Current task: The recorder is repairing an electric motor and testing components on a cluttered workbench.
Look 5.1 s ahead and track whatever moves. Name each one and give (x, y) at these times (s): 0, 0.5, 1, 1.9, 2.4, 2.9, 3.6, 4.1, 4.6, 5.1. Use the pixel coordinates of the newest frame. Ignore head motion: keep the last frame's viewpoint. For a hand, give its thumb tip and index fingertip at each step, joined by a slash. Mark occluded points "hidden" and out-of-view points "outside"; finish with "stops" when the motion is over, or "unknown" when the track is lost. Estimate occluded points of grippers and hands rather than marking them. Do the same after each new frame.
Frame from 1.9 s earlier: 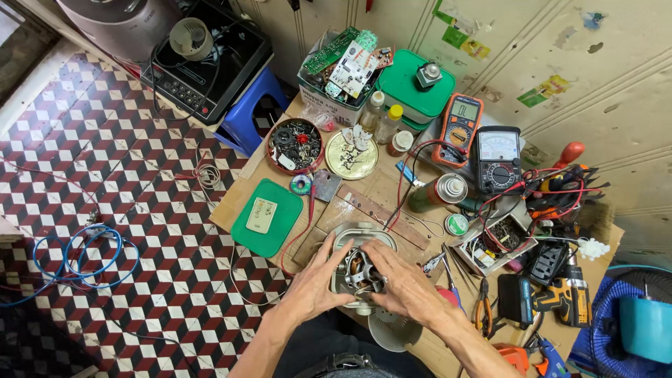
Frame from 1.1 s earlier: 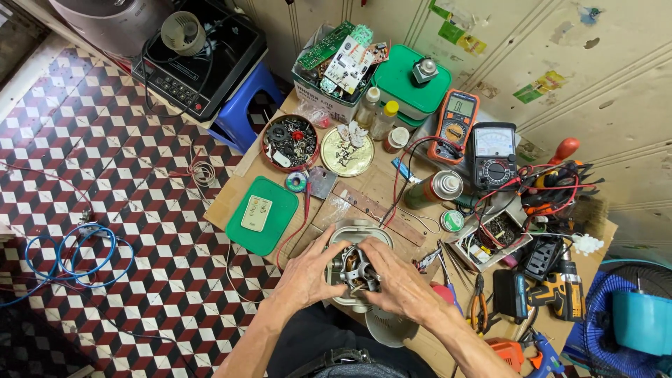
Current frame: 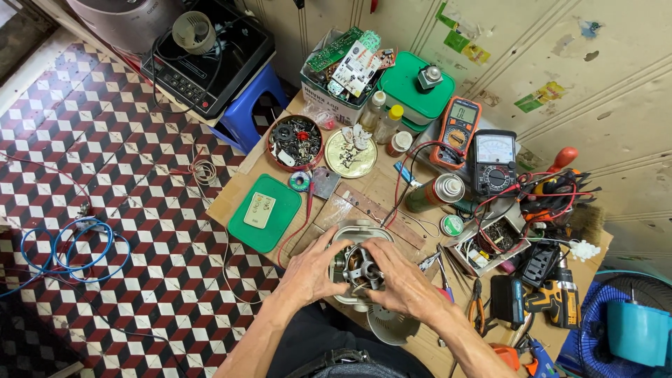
right hand: (366, 294)/(365, 243) (373, 297)/(362, 243) (372, 283)/(371, 265) (372, 280)/(376, 269) (374, 277)/(380, 270) (377, 278)/(377, 266) (382, 274)/(384, 263) (387, 273)/(391, 263) (381, 273)/(385, 262) (381, 271)/(385, 269)

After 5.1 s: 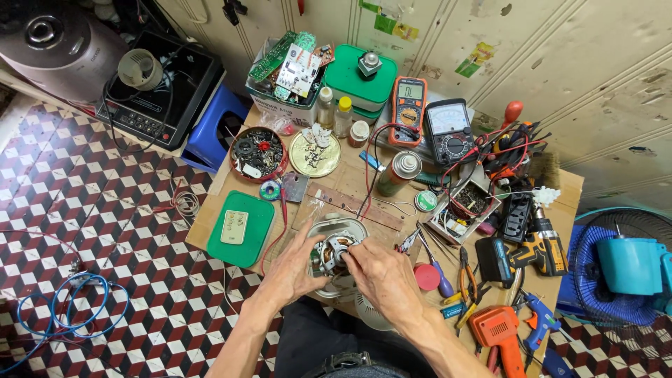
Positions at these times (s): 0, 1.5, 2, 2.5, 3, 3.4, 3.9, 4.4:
left hand: (325, 284)/(321, 235) (327, 284)/(318, 239) (327, 283)/(320, 238) (328, 286)/(317, 238) (322, 264)/(318, 247) (320, 263)/(317, 249) stops
right hand: (348, 260)/(352, 256) (347, 283)/(341, 229) (345, 284)/(342, 230) (345, 285)/(346, 229) (344, 290)/(346, 236) (342, 291)/(346, 237) (345, 276)/(342, 254) (339, 268)/(345, 258)

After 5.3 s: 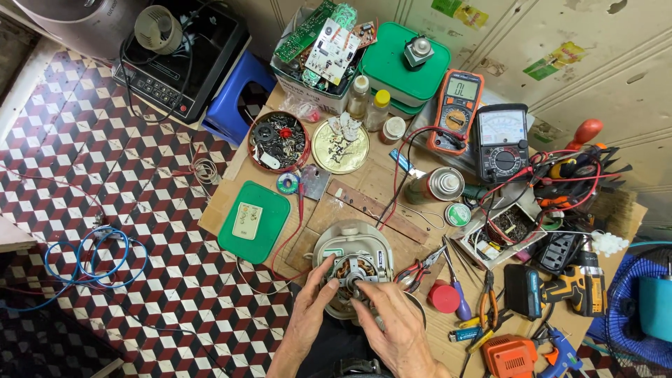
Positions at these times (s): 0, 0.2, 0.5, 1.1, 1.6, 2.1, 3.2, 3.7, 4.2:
left hand: (332, 279)/(334, 259) (333, 279)/(334, 258) (332, 277)/(333, 258) (329, 272)/(331, 256) (323, 272)/(332, 255) (323, 271)/(331, 254) (348, 286)/(341, 257) (350, 282)/(339, 254) (351, 279)/(339, 252)
right hand: (356, 308)/(362, 281) (356, 305)/(361, 286) (382, 299)/(386, 291) (384, 299)/(388, 291) (362, 306)/(380, 258) (362, 303)/(381, 258) (377, 287)/(391, 292) (389, 303)/(384, 292) (369, 292)/(390, 290)

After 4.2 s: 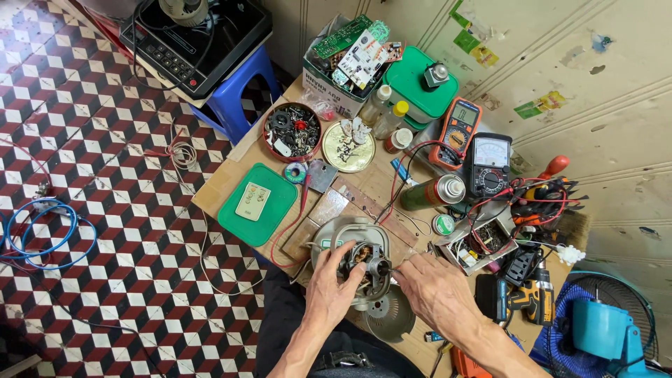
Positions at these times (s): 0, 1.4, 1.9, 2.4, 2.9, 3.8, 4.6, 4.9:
left hand: (362, 268)/(351, 243) (358, 263)/(350, 240) (357, 289)/(339, 234) (347, 288)/(347, 237) (357, 267)/(336, 254) (358, 266)/(350, 260) stops
right hand: (390, 274)/(407, 276) (387, 268)/(406, 276) (385, 284)/(395, 243) (372, 293)/(373, 236) (394, 275)/(394, 260) (388, 276)/(394, 266) stops

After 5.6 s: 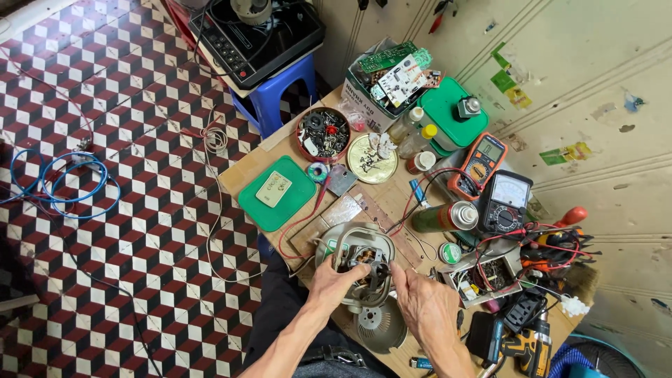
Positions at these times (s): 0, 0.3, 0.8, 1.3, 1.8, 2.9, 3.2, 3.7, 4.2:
left hand: (366, 269)/(361, 261) (369, 269)/(361, 260) (368, 268)/(361, 258) (368, 268)/(361, 259) (368, 267)/(360, 261) (354, 289)/(362, 242) stops
right hand: (394, 270)/(408, 289) (395, 278)/(409, 280) (395, 270)/(411, 291) (394, 274)/(408, 283) (393, 272)/(408, 281) (373, 297)/(383, 245) (377, 300)/(383, 245) (384, 303)/(379, 249) (379, 300)/(384, 249)

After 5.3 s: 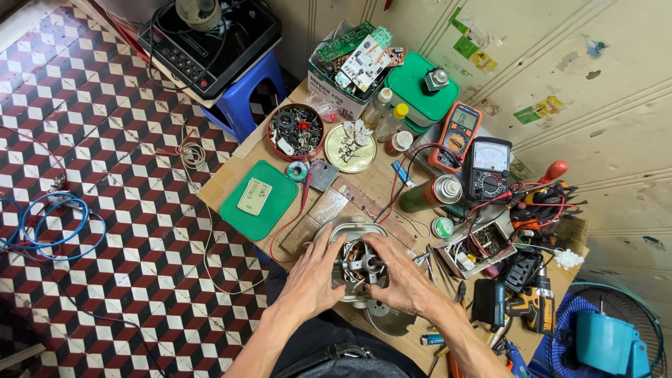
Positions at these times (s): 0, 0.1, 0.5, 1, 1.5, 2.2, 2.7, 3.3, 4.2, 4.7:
round gray vented cover: (391, 314) (391, 314) (391, 314) (391, 314) (391, 314) (391, 314) (394, 307) (409, 302) (419, 313) (419, 313)
left hand: (341, 291)/(341, 234) (348, 297)/(345, 237) (371, 289)/(359, 233) (374, 289)/(363, 238) (370, 289)/(362, 237) (378, 286)/(358, 233) (369, 286)/(354, 233) (358, 279)/(343, 232) (335, 263)/(334, 252) (354, 288)/(343, 238)
right hand: (373, 289)/(365, 236) (374, 288)/(364, 235) (373, 287)/(373, 240) (390, 284)/(387, 269) (389, 281)/(388, 274) (391, 259)/(395, 258) (410, 299)/(406, 296) (413, 300)/(420, 290) (414, 297)/(443, 272) (379, 290)/(396, 242)

